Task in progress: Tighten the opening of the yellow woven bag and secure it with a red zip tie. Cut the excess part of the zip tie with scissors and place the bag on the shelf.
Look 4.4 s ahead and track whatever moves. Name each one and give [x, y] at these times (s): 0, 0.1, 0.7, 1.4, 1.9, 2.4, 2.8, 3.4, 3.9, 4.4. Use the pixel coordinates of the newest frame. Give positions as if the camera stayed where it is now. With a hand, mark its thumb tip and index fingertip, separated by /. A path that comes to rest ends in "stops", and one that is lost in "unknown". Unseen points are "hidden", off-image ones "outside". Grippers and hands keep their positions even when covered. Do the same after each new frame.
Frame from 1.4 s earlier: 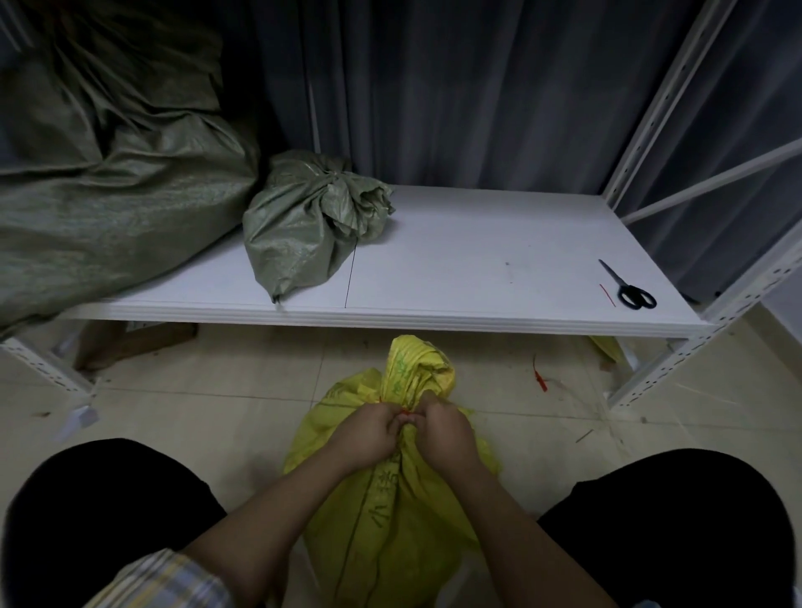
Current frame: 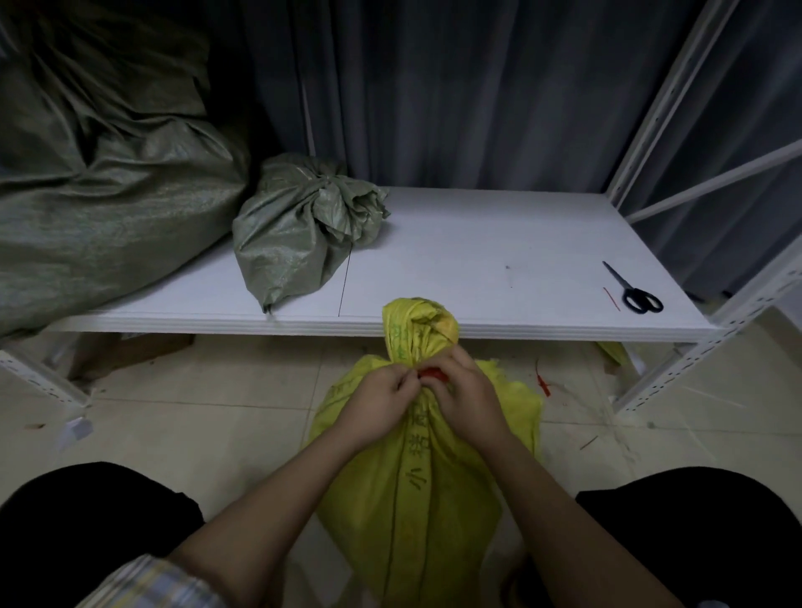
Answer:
yellow woven bag: [416, 458] [432, 450] [443, 447] [433, 457] [436, 445] [426, 460] [428, 469] [428, 474] [428, 463] [429, 462]
red zip tie: [431, 374] [445, 363] [489, 363] [476, 365] [467, 367] [427, 387] [420, 400] [426, 397] [418, 389] [428, 404]
black-handled scissors: [634, 292] [634, 292] [634, 292] [630, 282] [543, 297] [468, 395] [434, 376] [446, 371] [457, 423] [453, 445]
left hand: [416, 373]/[410, 395] [429, 361]/[420, 384] [503, 352]/[491, 355] [510, 344]/[502, 341] [468, 367]/[466, 360] [421, 392]/[416, 399] [412, 400]/[413, 407] [420, 393]/[419, 399] [410, 396]/[403, 411] [415, 422]/[414, 430]
right hand: [423, 377]/[420, 369] [439, 368]/[443, 360] [606, 323]/[599, 326] [633, 298]/[644, 293] [532, 311]/[553, 309] [452, 418]/[477, 421] [428, 399]/[440, 399] [429, 394]/[448, 392] [438, 416]/[455, 460] [429, 435]/[457, 474]

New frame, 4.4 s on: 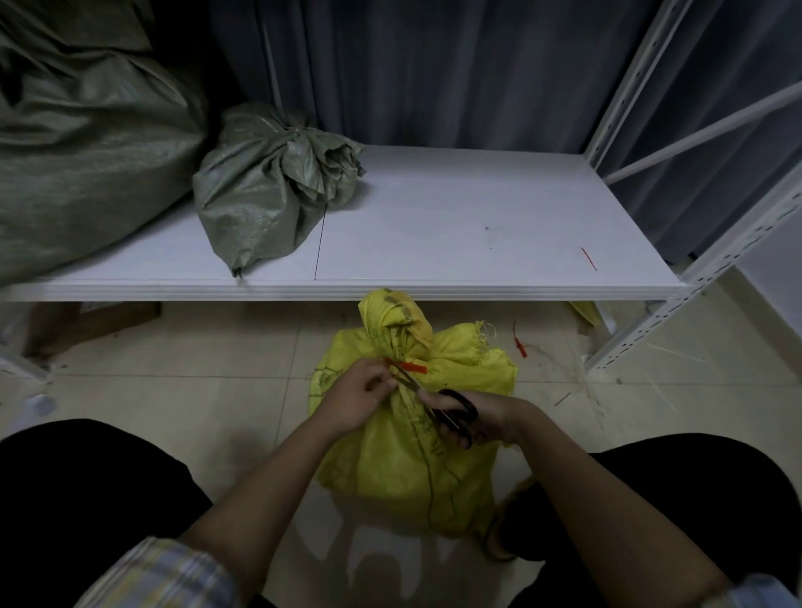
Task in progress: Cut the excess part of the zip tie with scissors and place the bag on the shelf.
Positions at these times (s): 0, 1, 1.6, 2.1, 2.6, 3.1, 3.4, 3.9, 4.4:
red zip tie: [409, 366] [401, 373] [399, 375] [401, 376] [397, 378] [421, 348] stops
black-handled scissors: [435, 401] [431, 380] [424, 392] [421, 390] [419, 391] [419, 360] [454, 306] [590, 251] [629, 249]
red zip tie tail: hidden hidden hidden hidden hidden hidden [424, 333] [529, 269] [554, 246]
left hand: [397, 382]/[396, 390] [382, 378]/[384, 380] [384, 383]/[385, 387] [384, 385]/[384, 390] [380, 386]/[382, 387] [380, 371]/[380, 375] [423, 333]/[423, 332] [522, 255]/[519, 259] [560, 248]/[553, 246]
right hand: [411, 393]/[439, 429] [402, 388]/[450, 403] [407, 396]/[441, 416] [405, 392]/[436, 412] [398, 402]/[439, 414] [403, 388]/[426, 395] [423, 334]/[435, 331] [556, 263]/[570, 274] [621, 267]/[639, 272]

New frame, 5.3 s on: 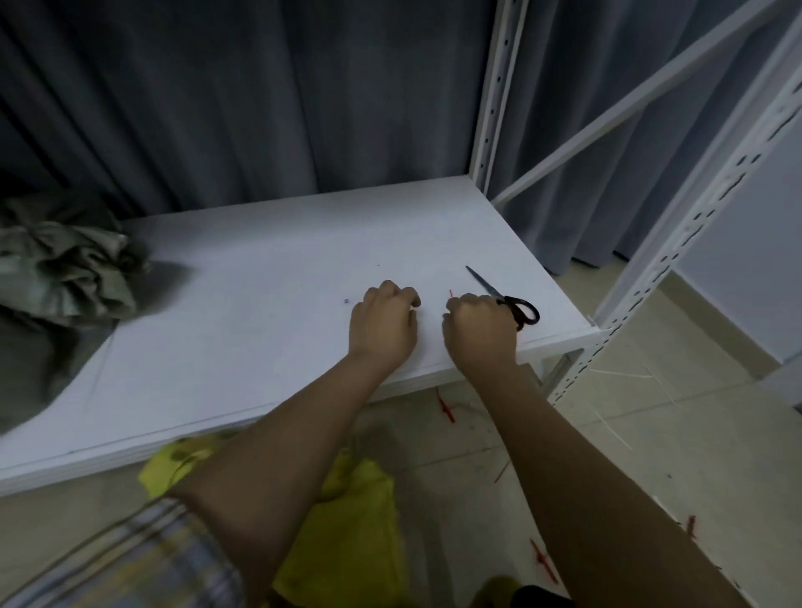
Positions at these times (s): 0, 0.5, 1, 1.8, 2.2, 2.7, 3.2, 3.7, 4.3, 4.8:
yellow woven bag: [332, 527] [332, 527] [325, 541] [328, 565] [315, 539] [284, 481] [254, 398] [264, 328] [276, 269] [268, 282]
red zip tie: [252, 524] [252, 524] [252, 524] [238, 525] [156, 545] outside hidden hidden outside [40, 16]
left hand: [408, 304]/[414, 295] [208, 408]/[227, 385] [152, 571]/[159, 515] [214, 577]/[193, 531] outside/[126, 530] outside unknown
right hand: [459, 338]/[462, 336] [256, 433]/[257, 402] [228, 607]/[296, 459] [234, 585]/[241, 555] outside outside unknown

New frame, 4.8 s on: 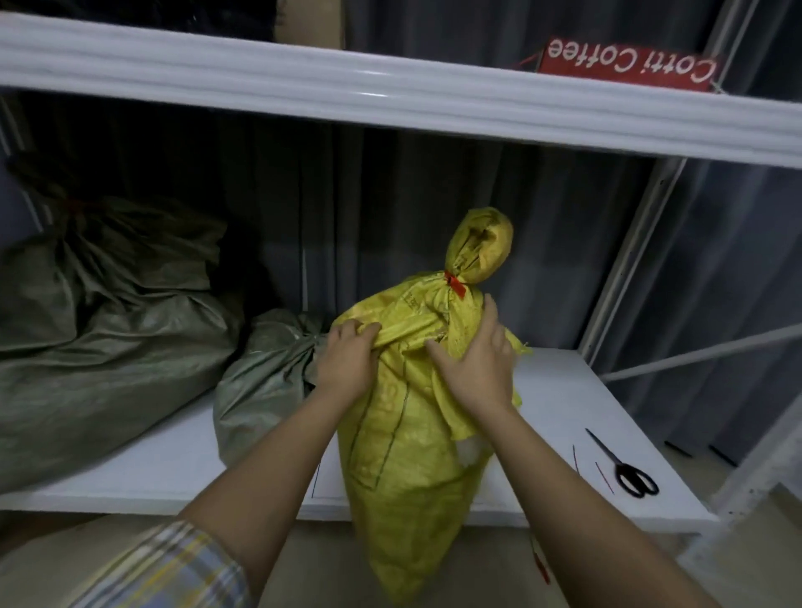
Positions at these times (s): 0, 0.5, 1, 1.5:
yellow woven bag: [420, 401] [408, 393] [405, 360] [409, 356]
red zip tie: [456, 285] [425, 294] [426, 277] [428, 269]
left hand: [374, 345]/[375, 316] [378, 365]/[346, 314] [372, 358]/[360, 294] [370, 353]/[360, 292]
right hand: [426, 336]/[486, 297] [398, 416]/[408, 336] [404, 368]/[413, 313] [394, 346]/[416, 305]

